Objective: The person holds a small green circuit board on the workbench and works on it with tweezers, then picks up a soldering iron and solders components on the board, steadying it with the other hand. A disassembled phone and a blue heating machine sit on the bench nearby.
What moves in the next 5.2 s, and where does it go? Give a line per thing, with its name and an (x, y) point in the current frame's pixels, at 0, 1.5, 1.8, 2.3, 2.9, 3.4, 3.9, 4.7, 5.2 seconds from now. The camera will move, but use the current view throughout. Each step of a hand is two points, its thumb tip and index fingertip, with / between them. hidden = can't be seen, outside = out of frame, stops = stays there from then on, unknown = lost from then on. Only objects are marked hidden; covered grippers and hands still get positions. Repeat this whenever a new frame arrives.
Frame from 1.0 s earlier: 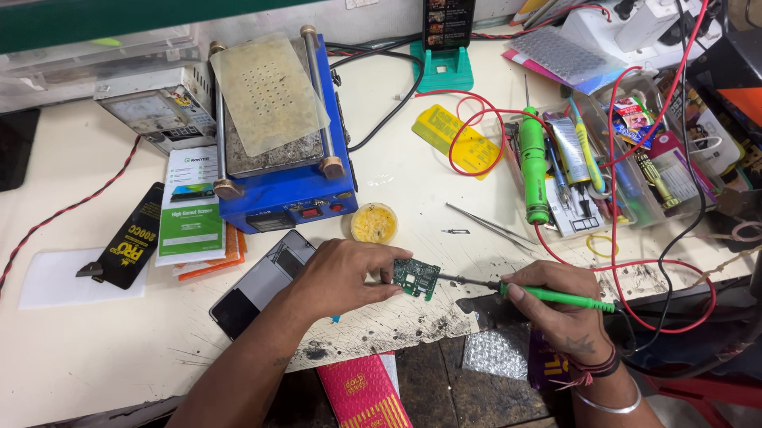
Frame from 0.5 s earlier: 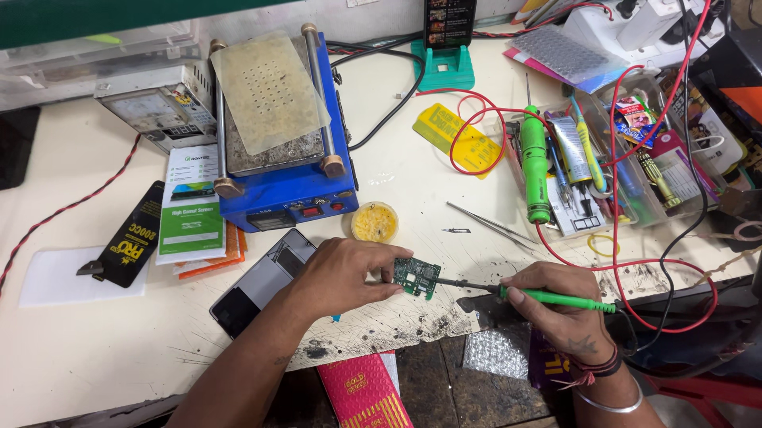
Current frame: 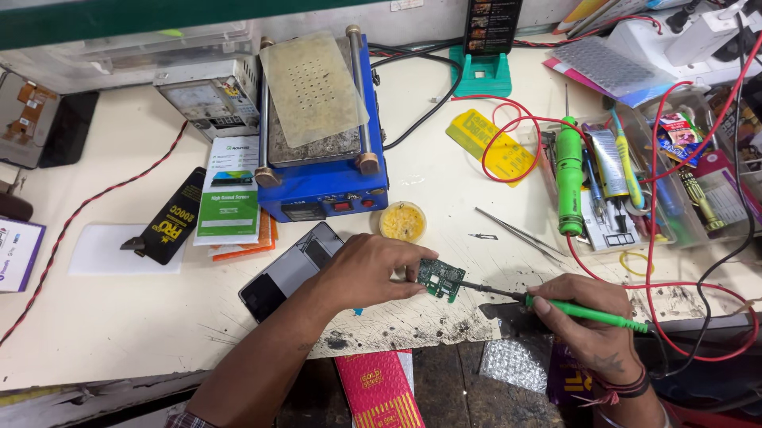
left hand: (419, 294)/(416, 275) (417, 297)/(404, 287) (418, 297)/(405, 287) (417, 298)/(406, 288) (418, 299)/(418, 281) (419, 299)/(405, 288) stops

